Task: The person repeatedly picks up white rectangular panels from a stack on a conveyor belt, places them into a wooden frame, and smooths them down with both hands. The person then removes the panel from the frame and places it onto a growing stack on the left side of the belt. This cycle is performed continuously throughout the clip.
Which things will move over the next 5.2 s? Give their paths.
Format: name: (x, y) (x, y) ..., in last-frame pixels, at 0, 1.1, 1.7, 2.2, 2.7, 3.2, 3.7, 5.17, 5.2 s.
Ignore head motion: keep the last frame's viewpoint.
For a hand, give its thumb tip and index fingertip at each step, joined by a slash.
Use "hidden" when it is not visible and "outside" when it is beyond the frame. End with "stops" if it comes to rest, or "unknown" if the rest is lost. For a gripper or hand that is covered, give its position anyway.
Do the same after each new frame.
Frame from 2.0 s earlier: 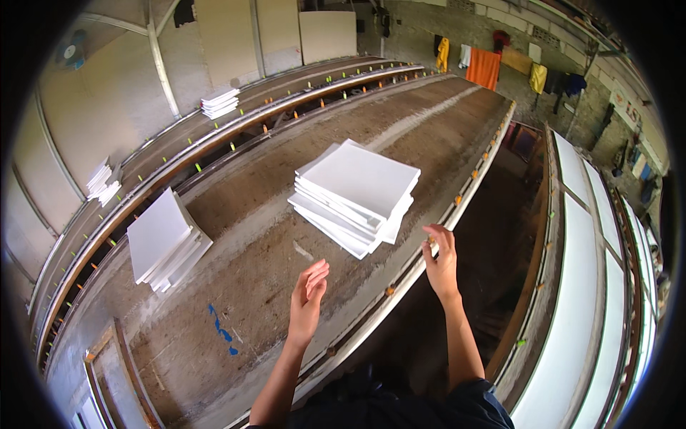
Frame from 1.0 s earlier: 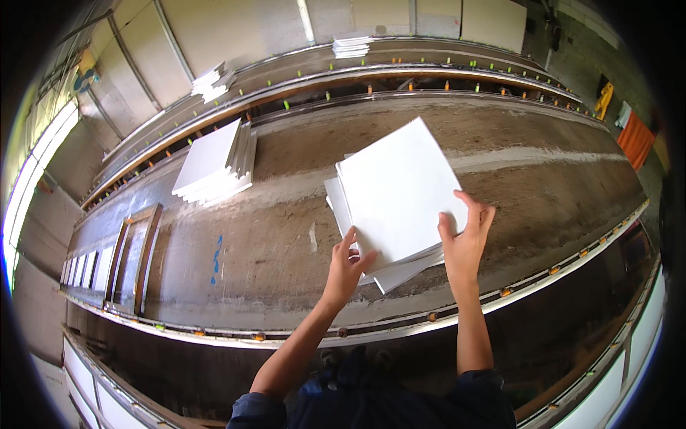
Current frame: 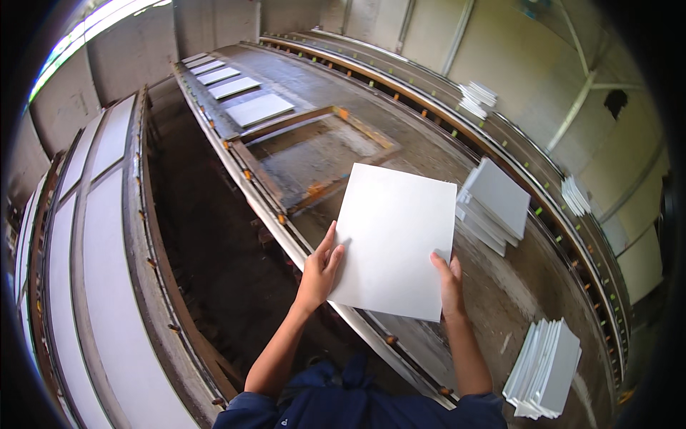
white rectangular panel: (394, 240) (318, 128) (319, 151) (303, 144) (302, 148) (301, 149) (301, 149) (300, 156) (300, 155)
left hand: (344, 247)/(334, 221) (281, 131)/(287, 112) (290, 128)/(299, 124) (291, 133)/(294, 134) (291, 139)/(291, 138) (290, 141)/(289, 139) (287, 144)/(290, 143) (326, 143)/(334, 131) (326, 141)/(334, 129)
right hand: (435, 255)/(433, 244) (345, 146)/(358, 145) (336, 162)/(352, 171) (325, 164)/(340, 172) (324, 167)/(339, 176) (323, 167)/(338, 175) (324, 166)/(336, 168) (326, 141)/(334, 135) (327, 141)/(335, 135)

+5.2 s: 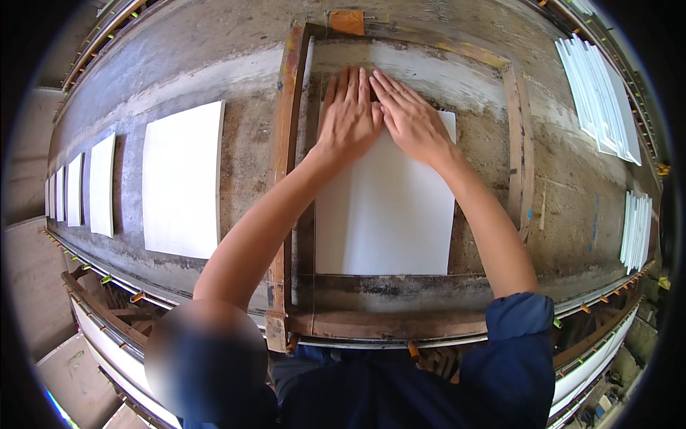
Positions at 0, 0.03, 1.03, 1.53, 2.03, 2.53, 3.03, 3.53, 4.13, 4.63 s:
wooden frame: (403, 180) (403, 180) (403, 180) (403, 180) (403, 180) (403, 180) (417, 176) (524, 192) (528, 193) (536, 191)
left hand: (377, 108)/(361, 69) (377, 105)/(359, 66) (377, 213)/(366, 167) (381, 221)/(366, 174) (381, 142)/(344, 97) (344, 160)/(332, 111) (276, 156)/(266, 100) (449, 181)/(461, 134) (449, 186)/(457, 152) (593, 166)/(585, 142)
right hand: (382, 107)/(378, 80) (382, 106)/(378, 79) (402, 205)/(408, 167) (391, 217)/(408, 177) (412, 132)/(435, 97) (472, 154)/(496, 127) (524, 178)/(551, 150) (568, 191)/(584, 174) (566, 195)/(576, 179) (611, 179)/(602, 170)

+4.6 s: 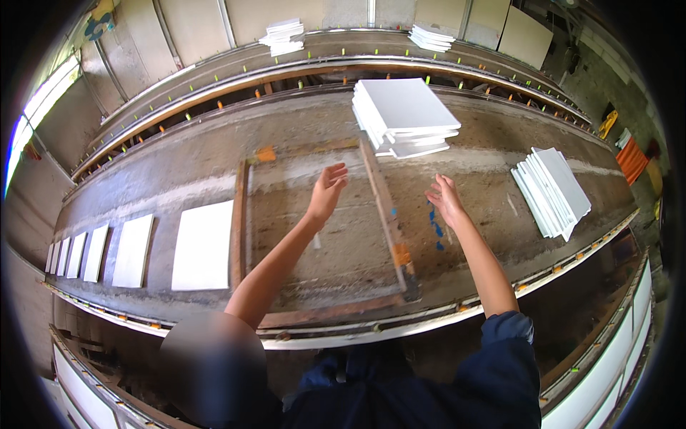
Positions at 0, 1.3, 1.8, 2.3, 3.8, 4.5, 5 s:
wooden frame: (316, 231) (316, 231) (316, 231) (316, 231) (347, 232) (348, 235) (348, 226)
left hand: (342, 175)/(339, 165) (365, 135)/(366, 137) (415, 135)/(409, 142) (418, 142)/(407, 148) (282, 243)/(263, 218) (276, 252)/(258, 224) (348, 224)/(341, 190)
right hand: (437, 173)/(441, 175) (433, 125)/(423, 125) (454, 114)/(443, 118) (436, 137)/(430, 144) (423, 215)/(434, 195) (421, 219)/(432, 200) (454, 232)/(459, 216)

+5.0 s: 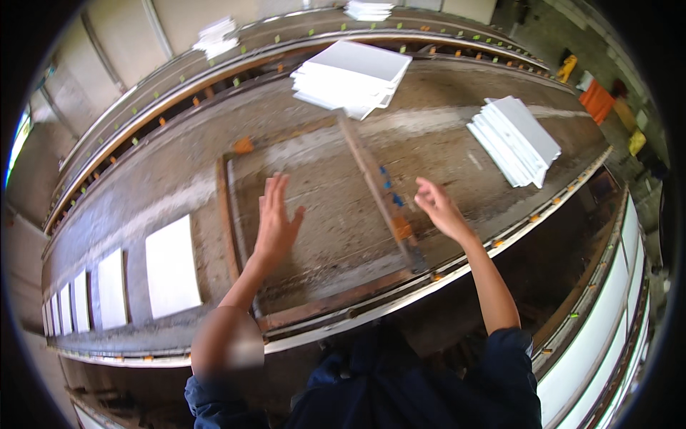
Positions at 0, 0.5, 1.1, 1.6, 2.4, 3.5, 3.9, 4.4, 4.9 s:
white rectangular panel: (528, 130) (528, 130) (524, 134) (543, 110) (324, 193) (296, 221) stops
left hand: (303, 213)/(289, 180) (506, 161)/(503, 145) (519, 149)/(498, 134) (519, 128)/(503, 104) (256, 208)/(255, 194) (262, 235)/(254, 229) (264, 237)/(256, 231) (278, 245)/(261, 229) (300, 258)/(280, 231)
right hand: (416, 200)/(419, 182) (539, 179)/(540, 169) (533, 148)/(544, 135) (558, 136)/(570, 122) (358, 184)/(370, 161) (325, 213)/(338, 189) (326, 213)/(338, 189) (324, 214)/(339, 190) (310, 236)/(312, 210)

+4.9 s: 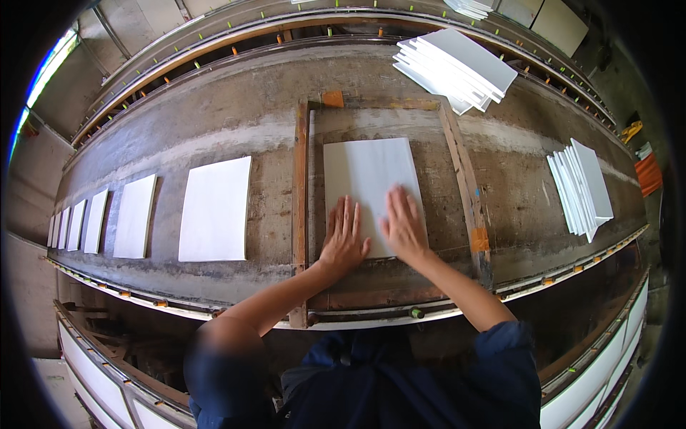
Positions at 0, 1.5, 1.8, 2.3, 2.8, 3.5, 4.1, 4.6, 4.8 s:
wooden frame: (386, 206) (386, 206) (386, 206) (386, 206) (386, 206) (400, 191) (477, 215) (486, 204) (489, 205)
left hand: (366, 237)/(353, 203) (363, 218)/(346, 186) (380, 244)/(371, 206) (381, 171)/(356, 143) (334, 198)/(310, 163) (309, 197)/(307, 151) (426, 230)/(430, 183) (446, 212)/(446, 172) (450, 211)/(455, 174)
right hand: (384, 217)/(394, 191) (392, 205)/(408, 176) (385, 224)/(393, 192) (385, 161)/(394, 137) (442, 186)/(454, 158) (476, 192)/(494, 168) (538, 217)/(547, 194) (539, 202)/(547, 183) (544, 199)/(550, 180)

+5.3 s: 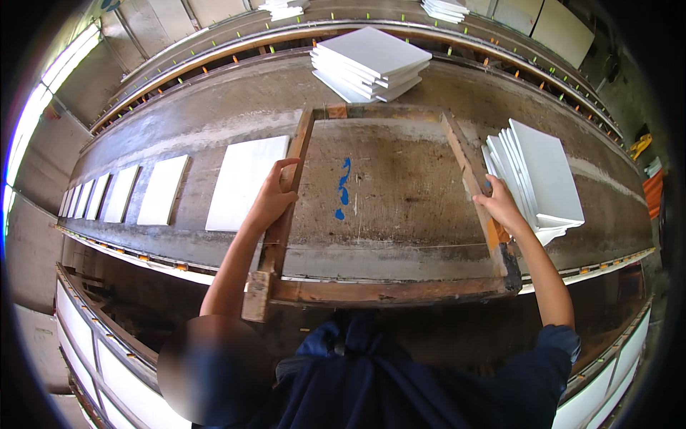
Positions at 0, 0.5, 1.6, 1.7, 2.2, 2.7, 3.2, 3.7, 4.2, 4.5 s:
wooden frame: (383, 201) (331, 198) (332, 188) stops
stack of white panels: (370, 64) (370, 64) (368, 68) (371, 69) (373, 67) (373, 67) (374, 69) (356, 54) (278, 50) (242, 74)
left hand: (294, 198)/(295, 163) (253, 202)/(256, 173) (324, 73)/(336, 84) (329, 70)/(348, 81) (344, 65)/(351, 86) (354, 95)/(350, 95) (355, 98)/(345, 92) (344, 94)/(330, 86) (273, 90)/(259, 86) (241, 113)/(230, 111)
right hand: (473, 198)/(486, 175) (419, 204)/(438, 179) (424, 85)/(407, 90) (421, 84)/(402, 88) (418, 73)/(392, 82) (414, 71)/(400, 79) (397, 96)/(399, 89) (386, 89)/(396, 76) (313, 72)/(324, 59) (274, 93)/(283, 78)

